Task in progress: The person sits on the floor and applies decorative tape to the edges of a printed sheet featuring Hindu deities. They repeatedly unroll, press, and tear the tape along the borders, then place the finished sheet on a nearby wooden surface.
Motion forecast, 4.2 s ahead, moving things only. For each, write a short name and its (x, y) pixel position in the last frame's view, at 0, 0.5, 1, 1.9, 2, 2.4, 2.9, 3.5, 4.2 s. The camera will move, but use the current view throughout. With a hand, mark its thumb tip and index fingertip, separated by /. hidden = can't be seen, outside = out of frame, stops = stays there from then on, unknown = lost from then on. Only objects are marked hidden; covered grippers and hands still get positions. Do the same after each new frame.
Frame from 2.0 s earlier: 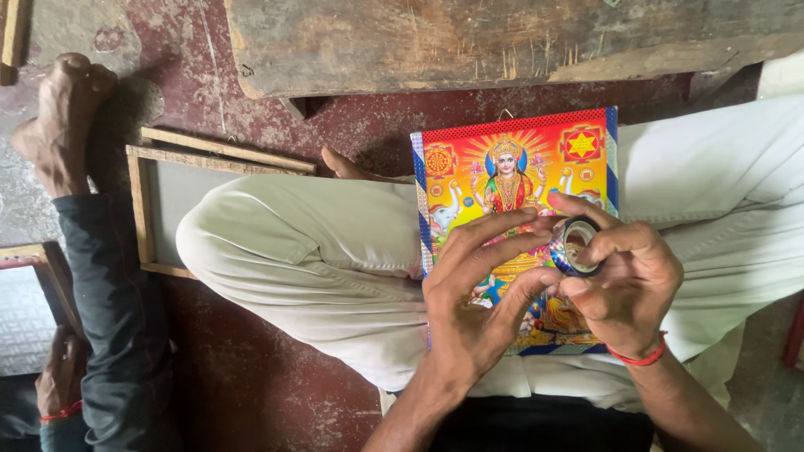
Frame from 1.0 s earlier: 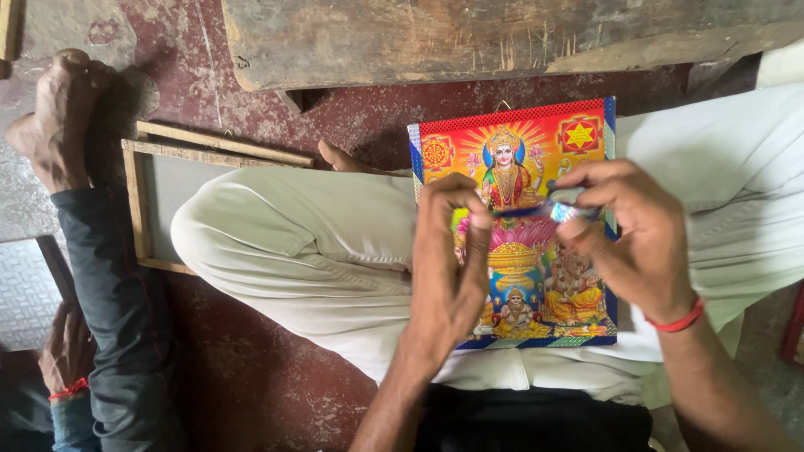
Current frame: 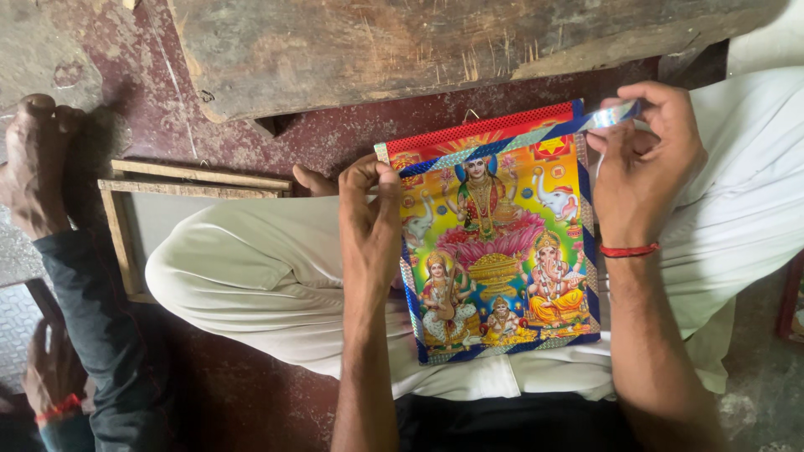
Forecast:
deity picture with blue striped border: (490, 236) (497, 241) (523, 269) (517, 296) (517, 291) (516, 288) (520, 307) (533, 306) (529, 305)
roll of shiny blue tape: (612, 116) (634, 114) (715, 148) (712, 159) (710, 154) (706, 148) (722, 173) (713, 170) (709, 163)
left hand: (392, 172)/(389, 169) (397, 191)/(393, 189) (379, 238)/(377, 228) (362, 248)/(363, 238) (361, 244)/(364, 237) (362, 242)/(366, 239) (360, 243)/(363, 237) (371, 244)/(366, 237) (367, 243)/(364, 240)
right hand: (616, 111)/(627, 88) (632, 116)/(645, 98) (715, 141)/(721, 120) (712, 170)/(708, 150) (708, 178)/(705, 152) (708, 177)/(705, 150) (726, 165)/(729, 150) (715, 165)/(726, 144) (713, 175)/(722, 143)

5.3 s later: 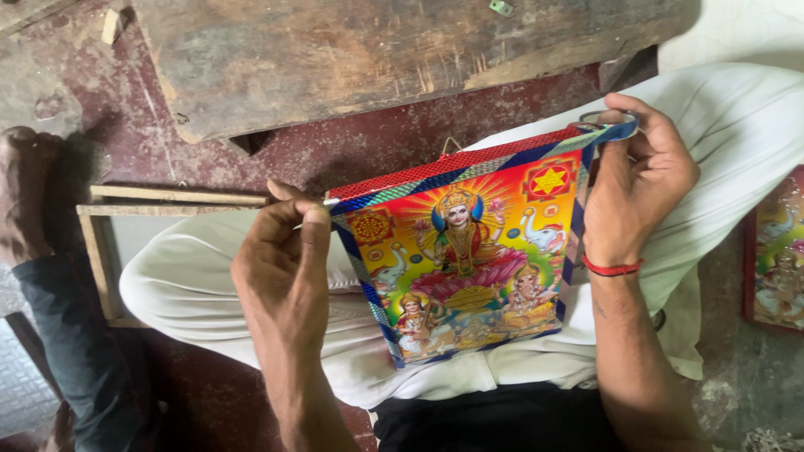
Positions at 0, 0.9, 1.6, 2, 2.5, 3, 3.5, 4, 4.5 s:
roll of shiny blue tape: (608, 124) (609, 117) (607, 116) (608, 115) (606, 115) (599, 115) (596, 115) (591, 115) (586, 116)
left hand: (318, 210)/(319, 211) (311, 203)/(316, 205) (312, 203)/(319, 206) (311, 206)/(322, 206) (310, 205)/(323, 204) (308, 208)/(318, 206) (306, 207)/(312, 198) (332, 208)/(324, 198) (350, 201)/(313, 204)
right hand: (617, 121)/(608, 106) (611, 133)/(599, 124) (608, 131)/(597, 122) (612, 126)/(599, 119) (609, 126)/(595, 117) (603, 121)/(593, 113) (601, 124)/(590, 113) (595, 115)/(585, 107) (587, 113)/(579, 102)

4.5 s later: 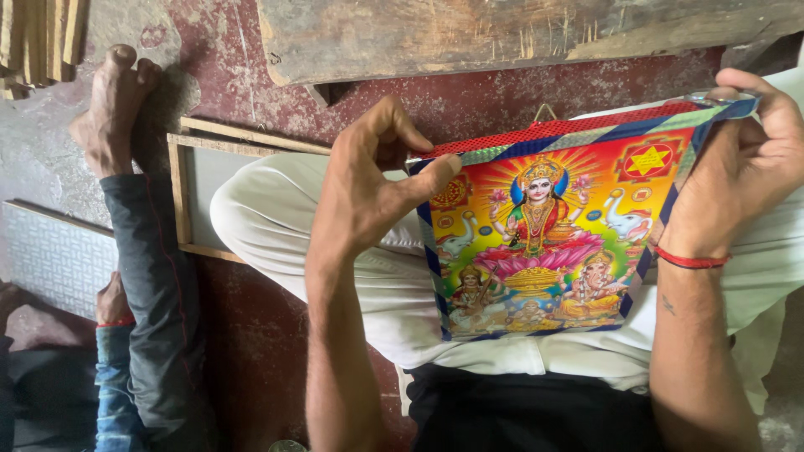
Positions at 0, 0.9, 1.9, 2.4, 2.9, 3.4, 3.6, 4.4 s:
deity picture with blue striped border: (538, 235) (554, 246) (596, 265) (595, 259) (581, 252) (598, 232) (608, 232) (612, 232)
roll of shiny blue tape: (724, 103) (721, 110) (725, 106) (759, 85) (727, 65) (715, 43) (724, 42) (717, 43)
small razor blade: hidden hidden outside outside (773, 39) (734, 102) (746, 99) hidden
left hand: (449, 160)/(410, 157) (607, 155)/(576, 150) (731, 130)/(712, 102) (700, 107)/(731, 86) (701, 91)/(694, 71) (695, 75)/(681, 56) (707, 70)/(690, 51) (700, 69)/(685, 52)
right hand: (725, 100)/(719, 85) (727, 96)/(732, 75) (708, 127)/(744, 74) unknown

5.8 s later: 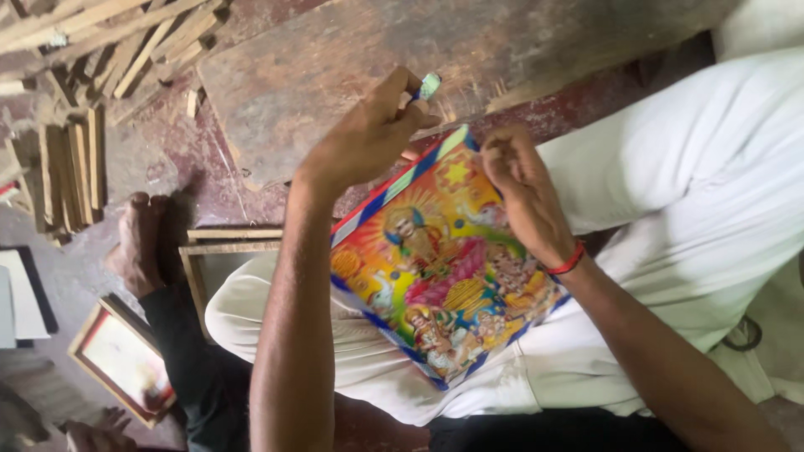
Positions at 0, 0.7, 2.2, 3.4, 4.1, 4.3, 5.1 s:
deity picture with blue striped border: (442, 257) (347, 262) (294, 305) (278, 303) (311, 284) (319, 282) (359, 278)
roll of shiny blue tape: (427, 87) (220, 202) (222, 221) (224, 216) (222, 218) (223, 219) (240, 212)
small razor blade: hidden hidden hidden hidden (389, 101) (422, 94) (415, 94)
left hand: (411, 109)/(409, 106) (219, 209)/(231, 205) (222, 221)/(233, 221) (223, 217)/(238, 213) (224, 219)/(230, 221) (224, 220)/(229, 220) (231, 218)/(247, 213)
right hand: (489, 156)/(483, 155) (387, 179)/(399, 175) (283, 273)/(246, 273) (233, 268)/(214, 270) (419, 87)/(419, 84) (458, 79)/(453, 71) (416, 236)/(411, 211)

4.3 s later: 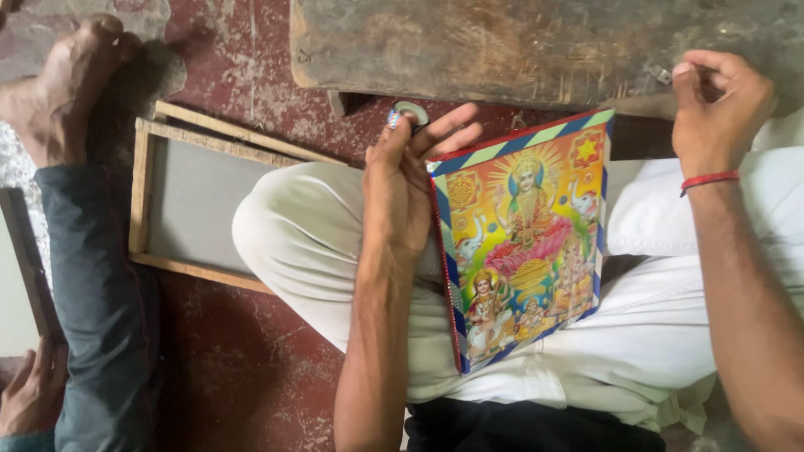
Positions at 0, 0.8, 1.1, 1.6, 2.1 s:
deity picture with blue striped border: (525, 236) (545, 245) (607, 213) (618, 157) (620, 143)
roll of shiny blue tape: (407, 117) (437, 117) (442, 116) (461, 132) (450, 130)
small razor blade: (662, 75) (629, 79) stops
left hand: (400, 118)/(421, 122) (421, 120)/(445, 122) (432, 123)/(446, 122) (510, 167)/(477, 146) (513, 159)/(470, 139)
right hand: (680, 77)/(679, 68) (619, 220)/(589, 190) (727, 194)/(693, 145) (730, 126)/(696, 103) (678, 192)/(708, 124)

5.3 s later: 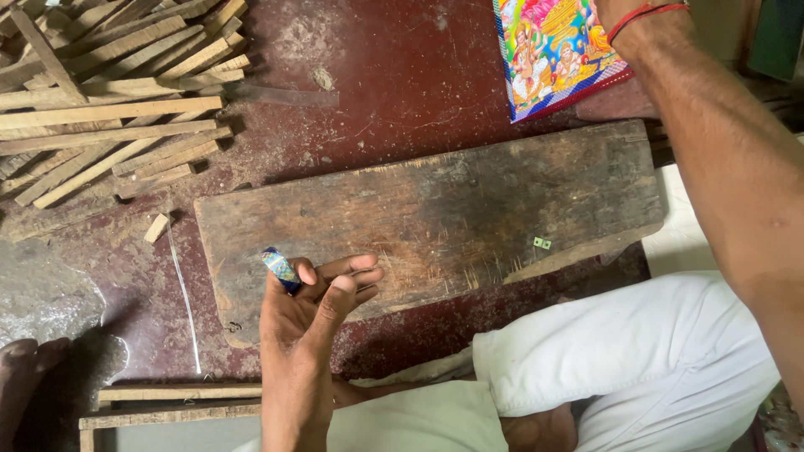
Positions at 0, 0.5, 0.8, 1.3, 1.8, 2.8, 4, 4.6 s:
roll of shiny blue tape: (281, 270) (280, 272) (277, 277) (300, 333) (309, 385) outside outside outside
deity picture with red border: (792, 415) (792, 415) (792, 415) (792, 415) (792, 415) (784, 404) outside (526, 419)
left hand: (344, 279)/(320, 276) (342, 280)/(317, 279) (339, 288)/(315, 285) (355, 336)/(334, 337) (356, 347)/(370, 352) outside outside outside

